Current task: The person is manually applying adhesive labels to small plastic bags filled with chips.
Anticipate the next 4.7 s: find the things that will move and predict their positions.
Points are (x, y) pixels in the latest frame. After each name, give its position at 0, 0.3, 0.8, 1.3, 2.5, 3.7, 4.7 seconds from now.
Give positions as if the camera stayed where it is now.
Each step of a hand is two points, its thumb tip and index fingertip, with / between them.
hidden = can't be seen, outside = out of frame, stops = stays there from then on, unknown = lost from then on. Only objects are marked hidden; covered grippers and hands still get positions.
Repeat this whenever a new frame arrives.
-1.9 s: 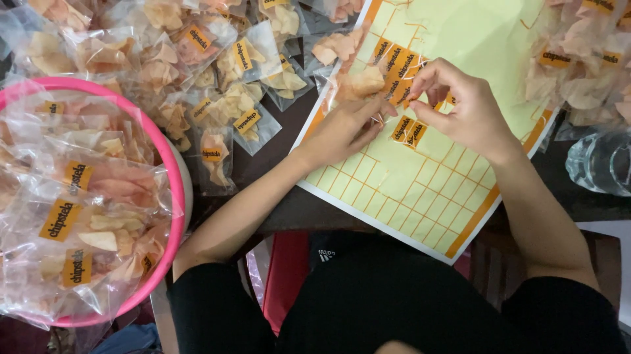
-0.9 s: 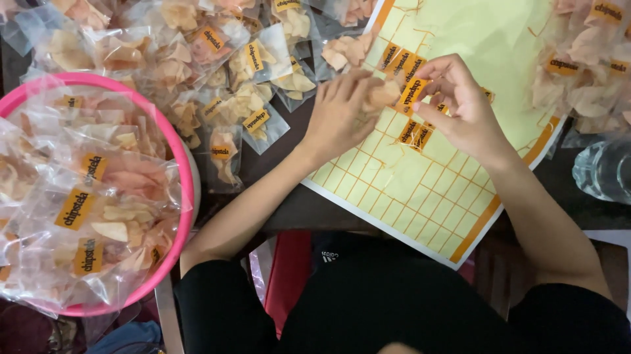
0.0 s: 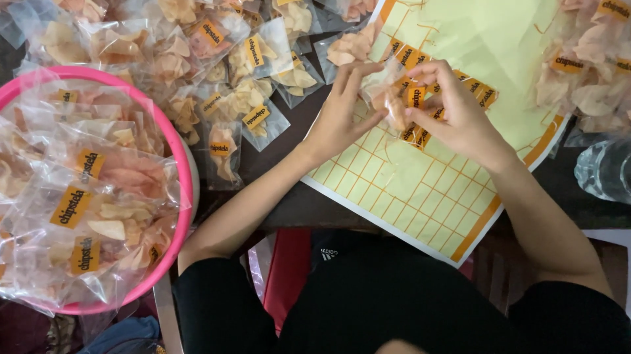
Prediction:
small clear bag of chips: (386, 96) (390, 92) (394, 90) (421, 84) (395, 100) (411, 108) (412, 110)
orange chipstela sticker label: (415, 97) (441, 73) (423, 69) (462, 50) (435, 60) (444, 53) (465, 52)
left hand: (387, 111)/(382, 69) (384, 107)/(372, 64) (388, 105)/(373, 60) (386, 112)/(376, 76) (394, 117)/(391, 86) (397, 126)/(403, 102) (391, 111)/(382, 118)
right hand: (404, 111)/(410, 77) (430, 89)/(456, 47) (393, 117)/(416, 81) (422, 105)/(502, 49) (422, 93)/(478, 36) (420, 96)/(491, 36) (432, 84)/(515, 38)

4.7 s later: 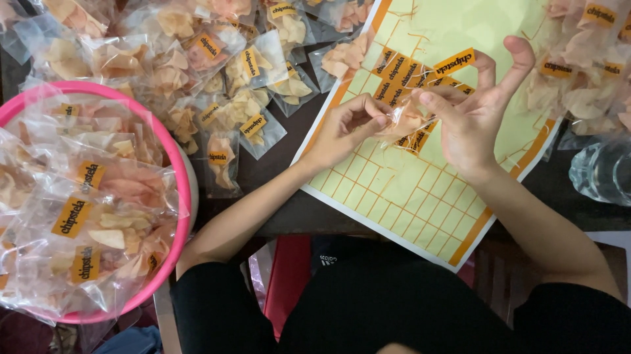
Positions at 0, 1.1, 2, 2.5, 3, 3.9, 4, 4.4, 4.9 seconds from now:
small clear bag of chips: (405, 118) (396, 109) (390, 107) (389, 104) (392, 104) (389, 104) (391, 104) (394, 107) (395, 107)
orange chipstela sticker label: (455, 62) (457, 54) (436, 65) (434, 62) (437, 61) (444, 86) (437, 92) (427, 107) (397, 117)
left hand: (385, 120)/(377, 127) (389, 125)/(384, 98) (390, 129)/(381, 97) (384, 117)/(380, 95) (379, 113)/(382, 94) (382, 114)/(377, 91) (383, 116)/(378, 92) (387, 123)/(386, 96) (386, 124)/(385, 93)
right hand: (424, 93)/(502, 48) (431, 90)/(495, 46) (408, 99)/(467, 50) (411, 101)/(474, 50) (412, 97)/(479, 47) (435, 91)/(484, 63) (425, 99)/(466, 67) (418, 108)/(457, 73) (401, 117)/(426, 78)

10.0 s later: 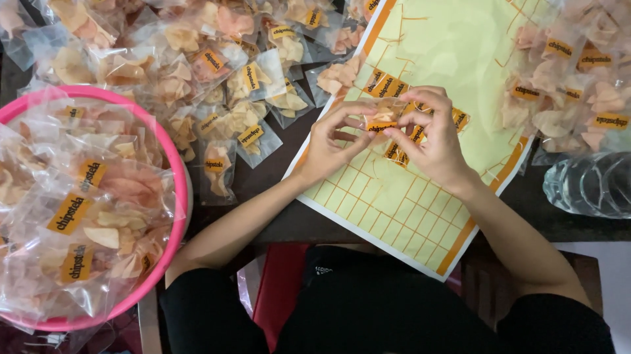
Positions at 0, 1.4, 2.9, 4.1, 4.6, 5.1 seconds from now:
left hand: (377, 132)/(375, 109) (374, 132)/(375, 111) (370, 127)/(371, 108) (380, 136)/(379, 119) (381, 135)/(374, 118) (373, 128)/(373, 121)
right hand: (392, 126)/(411, 88) (389, 129)/(419, 82) (390, 127)/(423, 76) (387, 131)/(411, 89) (384, 138)/(396, 93) (393, 131)/(402, 91)

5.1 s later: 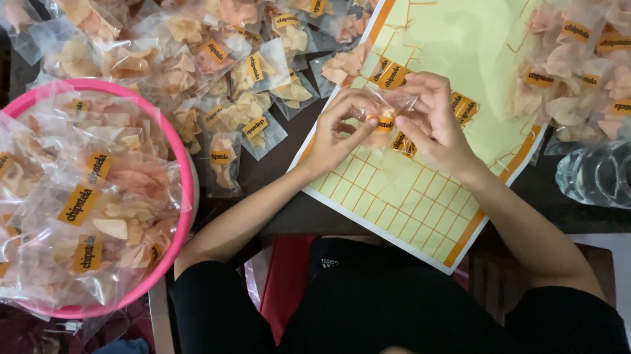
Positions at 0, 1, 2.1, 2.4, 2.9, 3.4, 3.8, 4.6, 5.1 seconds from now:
left hand: (379, 117)/(378, 110) (373, 112)/(381, 109) (375, 117)/(383, 108) (375, 115)/(383, 106) (389, 127)/(385, 107) (388, 127)/(384, 112) (388, 123)/(384, 115) (386, 121)/(385, 115) (383, 118)/(387, 113)
right hand: (399, 119)/(408, 78) (392, 127)/(395, 91) (396, 124)/(390, 98) (395, 126)/(390, 101) (392, 127)/(386, 102) (395, 128)/(387, 102) (392, 133)/(386, 107) (391, 137)/(384, 110) (389, 138)/(385, 110)

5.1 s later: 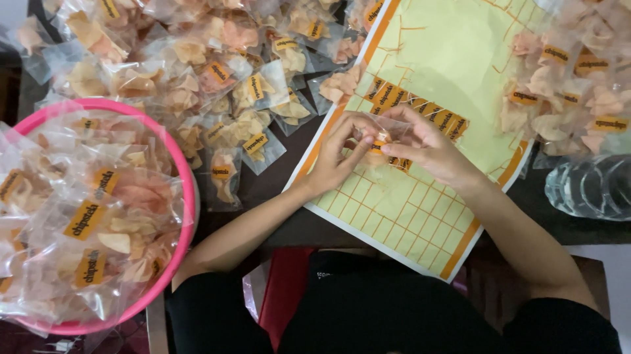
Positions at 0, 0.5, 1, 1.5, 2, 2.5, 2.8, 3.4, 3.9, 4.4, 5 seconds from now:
left hand: (376, 135)/(379, 130) (377, 136)/(383, 131) (379, 139)/(383, 133) (385, 144)/(386, 130) (385, 148)/(383, 128) (385, 146)/(383, 135) (385, 146)/(385, 136) (384, 146)/(385, 136) (380, 142)/(382, 137) (380, 141)/(384, 134) (375, 135)/(384, 130)

